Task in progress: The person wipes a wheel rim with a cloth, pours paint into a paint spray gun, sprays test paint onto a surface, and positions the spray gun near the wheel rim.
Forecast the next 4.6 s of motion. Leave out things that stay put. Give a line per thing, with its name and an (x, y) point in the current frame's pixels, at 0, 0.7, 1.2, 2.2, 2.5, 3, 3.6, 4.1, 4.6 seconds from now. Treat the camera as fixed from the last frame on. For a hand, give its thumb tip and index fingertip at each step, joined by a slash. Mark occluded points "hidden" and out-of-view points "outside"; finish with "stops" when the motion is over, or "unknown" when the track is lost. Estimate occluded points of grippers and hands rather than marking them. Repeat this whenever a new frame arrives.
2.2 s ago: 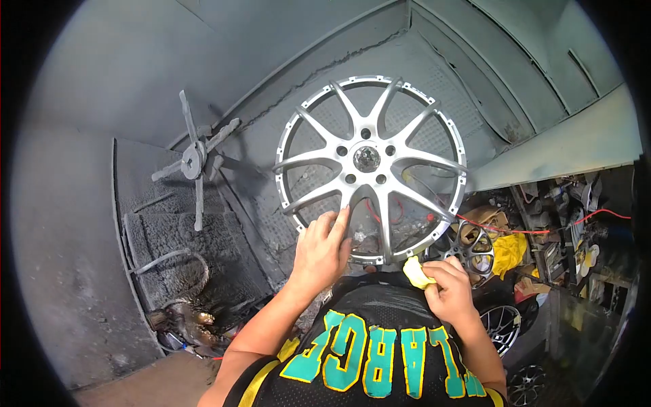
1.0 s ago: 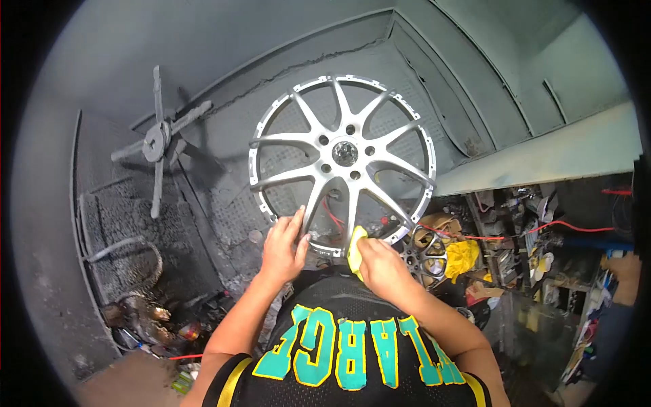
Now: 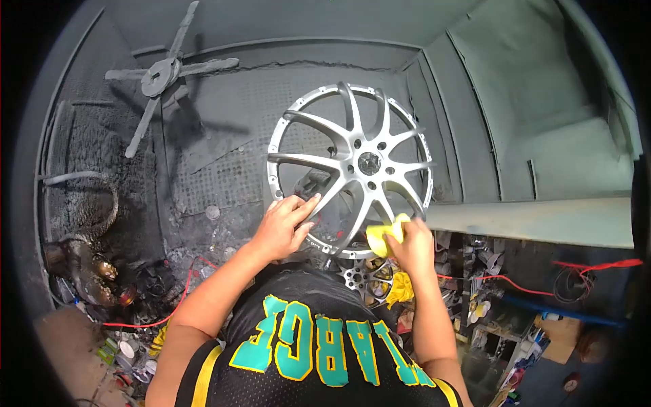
small pale yellow cloth: (384, 235) (401, 259) (339, 261) (334, 261) (387, 267) (400, 271) (393, 269) (385, 249) (397, 255)
left hand: (309, 228)/(318, 197) (313, 229)/(322, 200) (312, 227)/(320, 198) (305, 220)/(315, 194) (309, 234)/(324, 216) (331, 302)/(338, 298) (356, 259)/(363, 247) (358, 260)/(362, 249) (354, 259)/(355, 249)
right hand: (389, 237)/(401, 229) (405, 267)/(409, 259) (347, 270)/(350, 255) (351, 272)/(351, 251) (396, 280)/(399, 259) (415, 280)/(416, 264) (407, 282)/(408, 264) (394, 255)/(393, 235) (410, 240)/(402, 229)

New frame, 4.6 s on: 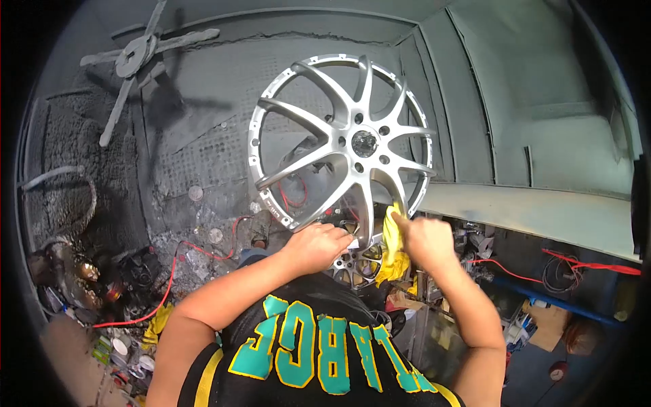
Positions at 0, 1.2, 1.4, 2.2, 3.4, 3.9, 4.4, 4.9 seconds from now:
silver wheel rim: (359, 144) (359, 148) (359, 148) (350, 159) (301, 174) (295, 178) (298, 185) (309, 188)
small pale yellow cloth: (393, 246) (385, 219) (386, 245) (374, 242) (341, 232) (351, 267) (360, 250) (375, 259)
left hand: (345, 251)/(347, 240) (338, 256)/(343, 243) (336, 258)/(342, 245) (302, 259)/(310, 248) (259, 258)/(249, 252) (233, 248)/(221, 241) (239, 252)/(229, 242) (246, 252)/(236, 243)
right hand: (407, 231)/(398, 218) (389, 231)/(401, 232) (397, 257)/(402, 250) (383, 247)/(381, 230) (350, 246)/(366, 241) (356, 283)/(357, 263) (365, 258)/(364, 240) (382, 264)/(378, 241)

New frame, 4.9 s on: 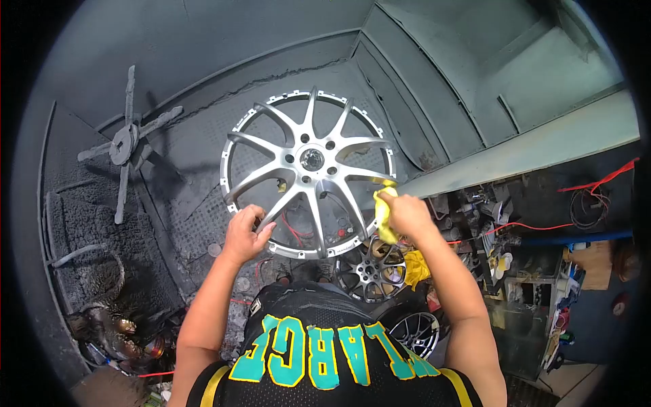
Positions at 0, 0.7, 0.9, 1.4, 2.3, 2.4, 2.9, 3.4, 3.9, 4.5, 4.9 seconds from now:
silver wheel rim: (311, 163) (290, 170) (284, 172) (284, 170) (243, 181) (241, 180) (306, 143) stops
small pale yellow cloth: (386, 214) (383, 211) (322, 184) (332, 217) (324, 262) (291, 293) (373, 330) (374, 284) hidden hidden hidden
left hand: (272, 226)/(263, 217) (216, 224)/(208, 221) (252, 249)/(247, 236) (235, 230)/(234, 220) (159, 199)/(159, 187) (150, 195)/(152, 183) (242, 293)/(244, 290) (265, 320)/(265, 314) (261, 358)/(258, 349) (286, 396)/(285, 395) (295, 379)/(293, 377)
right hand: (393, 215)/(382, 198) (390, 220)/(399, 199) (313, 196)/(330, 179) (326, 215)/(342, 205) (320, 276)/(329, 254) (297, 298)/(293, 276) (372, 331)/(376, 329) (375, 285)/(380, 276) (435, 307)/(435, 307) (328, 359)/(331, 348) (327, 319)/(324, 311)

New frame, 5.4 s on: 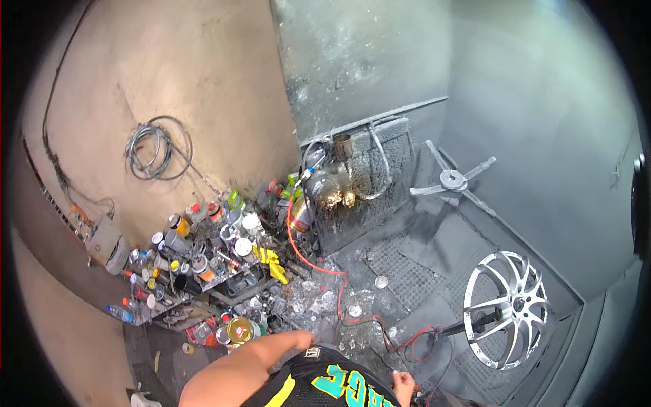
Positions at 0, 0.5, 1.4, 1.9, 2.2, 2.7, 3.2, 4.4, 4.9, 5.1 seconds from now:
paint spray gun with metal cup: (332, 150) (332, 150) (362, 166) (418, 341) (416, 401) (372, 347) (374, 275) (307, 251) (296, 273) (297, 277)
red air hose: (325, 271) (325, 271) (318, 271) (343, 356) (353, 355) (348, 358) (343, 320) (307, 331) (343, 331) (347, 325)
left hand: (308, 350)/(310, 348) (304, 198)/(305, 200) (325, 196)/(316, 201) (346, 354)/(349, 347) (336, 399)/(345, 394) (333, 403)/(346, 403) (347, 362)/(359, 358) (287, 347)/(288, 338) (236, 320)/(233, 312) (238, 289)/(234, 282)
right hand: (394, 372)/(394, 378) (420, 376)/(422, 376) (364, 352)/(375, 350) (360, 360)/(392, 354) (389, 384)/(422, 389) (348, 362)/(361, 348) (349, 285)/(358, 275) (282, 267)/(286, 257) (292, 298)/(291, 287) (298, 301)/(298, 291)

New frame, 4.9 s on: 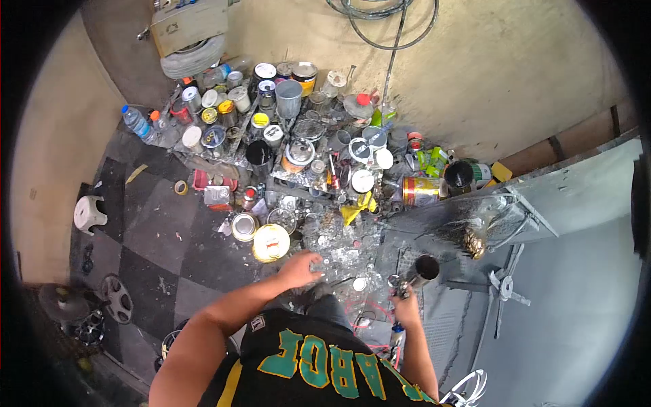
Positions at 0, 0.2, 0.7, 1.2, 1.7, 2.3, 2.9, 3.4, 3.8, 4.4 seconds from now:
paint spray gun with metal cup: (412, 279) (402, 275) (404, 250) (388, 238) (375, 198) (358, 201) (418, 268) (464, 306) (452, 316) (379, 342)
green and white can with gold top: (272, 242) (272, 242) (272, 242) (272, 242) (272, 242) (272, 242) (272, 242) (272, 242) (271, 244) (302, 274)
small round shiny lid: (362, 181) (362, 181) (365, 179) (345, 173) (309, 234) (322, 215) (362, 181) stops
red air hose: (371, 326) (376, 314) (439, 264) (442, 247) (446, 266) (434, 281) (391, 270) (334, 298) (357, 268) (394, 355)
left hand: (320, 275)/(320, 261) (348, 243)/(345, 228) (379, 188)/(363, 166) (366, 176)/(348, 164) (334, 233)/(313, 218) (341, 219)/(325, 196) (363, 218)/(364, 201) (271, 259)/(266, 249) (273, 245)/(268, 239) (309, 284)/(307, 276)
right hand: (392, 299)/(396, 285) (386, 298)/(390, 285) (403, 265)/(398, 252) (394, 255)/(385, 251) (379, 200)/(367, 206) (367, 221)/(357, 217) (404, 279)/(408, 272) (451, 301)/(447, 308) (436, 314)/(437, 315) (366, 357)/(369, 348)

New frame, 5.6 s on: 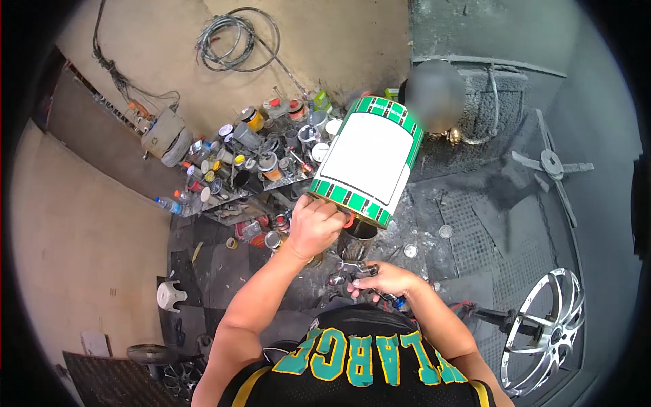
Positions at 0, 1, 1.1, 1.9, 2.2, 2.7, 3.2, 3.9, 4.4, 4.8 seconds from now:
paint spray gun with metal cup: (355, 259) (405, 254) (407, 250) (490, 139) (496, 142) (460, 169) (455, 179) (311, 208) (309, 211) (321, 233)
green and white can with gold top: (367, 160) (279, 302) (273, 308) (295, 260) (309, 251) (303, 264) (300, 254) (278, 145) (286, 142) (298, 177)
red air hose: (458, 305) (430, 300) (401, 301) (404, 200) (432, 206) (443, 218) (425, 228) (391, 170) (402, 171) (399, 181)
left hand: (340, 220)/(339, 221) (287, 303)/(287, 298) (281, 310)/(282, 304) (296, 266)/(294, 260) (312, 252)/(304, 249) (310, 262)/(295, 263) (306, 249)/(297, 246) (273, 178)/(270, 176) (274, 176)/(273, 176) (295, 192)/(288, 189)
right hand: (353, 284)/(348, 279) (392, 270)/(396, 266) (396, 263)/(398, 259) (468, 149)/(471, 152) (475, 155)/(477, 150) (464, 175)/(451, 180) (444, 194)/(447, 189) (327, 223)/(318, 219) (324, 221)/(315, 222) (339, 246)/(329, 245)

